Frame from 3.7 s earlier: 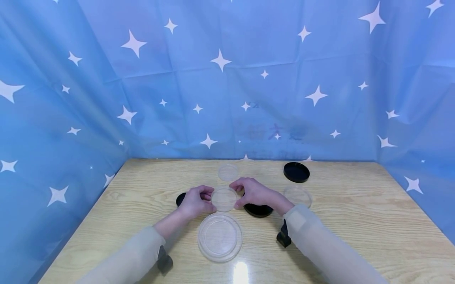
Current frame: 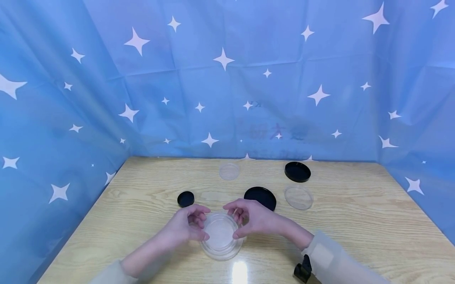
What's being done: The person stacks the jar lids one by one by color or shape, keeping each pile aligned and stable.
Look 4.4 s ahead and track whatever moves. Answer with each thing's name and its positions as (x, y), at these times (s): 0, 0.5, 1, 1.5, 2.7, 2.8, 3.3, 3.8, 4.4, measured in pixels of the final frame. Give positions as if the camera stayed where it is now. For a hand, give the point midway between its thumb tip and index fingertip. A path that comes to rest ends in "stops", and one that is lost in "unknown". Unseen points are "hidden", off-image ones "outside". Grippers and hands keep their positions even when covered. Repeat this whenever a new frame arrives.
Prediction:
left hand: (214, 226) (225, 218) (234, 201) (257, 193) (292, 191) (292, 191) (296, 192) (298, 195) (305, 200)
right hand: (234, 223) (249, 219) (271, 213) (295, 206) (322, 194) (321, 195) (318, 196) (317, 197) (321, 201)

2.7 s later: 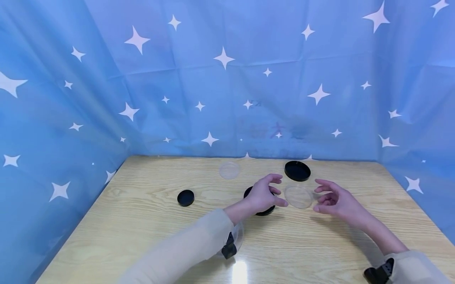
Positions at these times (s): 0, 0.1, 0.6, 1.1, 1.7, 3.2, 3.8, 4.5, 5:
medium clear round lid: (299, 196) (299, 196) (299, 196) (301, 196) (307, 198) (308, 199) (299, 193) (270, 198) (250, 201)
left hand: (292, 190) (292, 190) (296, 191) (298, 194) (305, 199) (307, 197) (296, 195) (267, 199) (247, 203)
right hand: (322, 193) (321, 194) (318, 195) (317, 196) (321, 200) (324, 199) (314, 196) (285, 199) (265, 202)

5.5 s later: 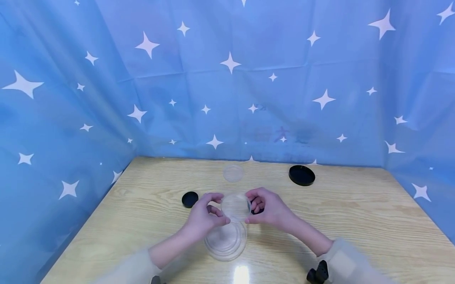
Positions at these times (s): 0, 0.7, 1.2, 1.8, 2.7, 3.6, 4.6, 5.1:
medium clear round lid: (235, 207) (223, 224) (222, 230) stops
left hand: (232, 208) (218, 224) (215, 231) (216, 231) (218, 231) (218, 231) (223, 185) (226, 168)
right hand: (252, 208) (237, 222) (236, 230) (237, 231) (238, 231) (238, 230) (241, 185) (243, 171)

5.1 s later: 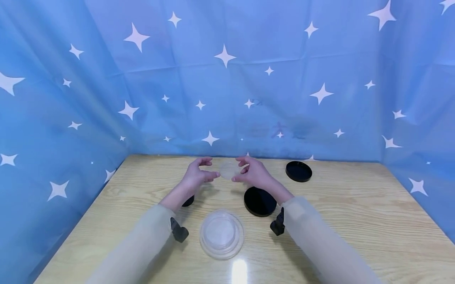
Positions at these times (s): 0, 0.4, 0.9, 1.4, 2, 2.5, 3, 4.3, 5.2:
small clear round lid: (229, 170) (229, 170) (229, 170) (229, 170) (228, 171) (229, 171) (228, 172) (232, 174) (226, 195)
left hand: (221, 166) (219, 161) (221, 166) (224, 168) (227, 170) (229, 172) (230, 174) (232, 175) (223, 197)
right hand: (240, 169) (243, 164) (242, 167) (242, 169) (241, 171) (241, 171) (242, 172) (245, 174) (239, 195)

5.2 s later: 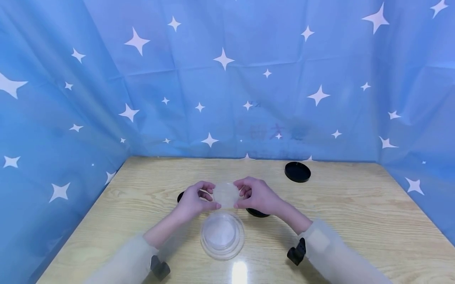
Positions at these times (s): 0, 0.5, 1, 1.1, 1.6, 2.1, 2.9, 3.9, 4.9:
small clear round lid: (225, 196) (220, 217) (219, 225) (219, 225) (219, 227) stops
left hand: (223, 197) (218, 218) (217, 227) (217, 227) (217, 229) (217, 229) (224, 211) (248, 190) (252, 194)
right hand: (239, 195) (233, 215) (232, 226) (232, 226) (233, 227) (233, 227) (246, 215) (281, 198) (278, 201)

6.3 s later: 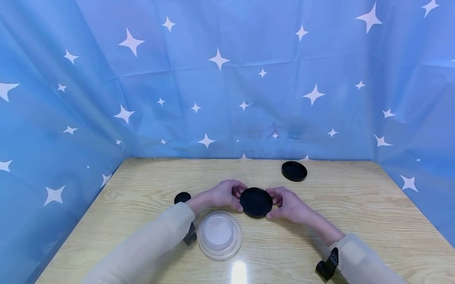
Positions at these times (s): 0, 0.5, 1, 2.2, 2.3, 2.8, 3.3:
large black round lid: (256, 203) (257, 205) (266, 215) (283, 235) stops
left hand: (251, 200) (251, 203) (258, 212) (274, 235) (274, 235) (272, 236) (272, 215)
right hand: (272, 203) (273, 207) (282, 216) (299, 234) (299, 234) (298, 236) (301, 223)

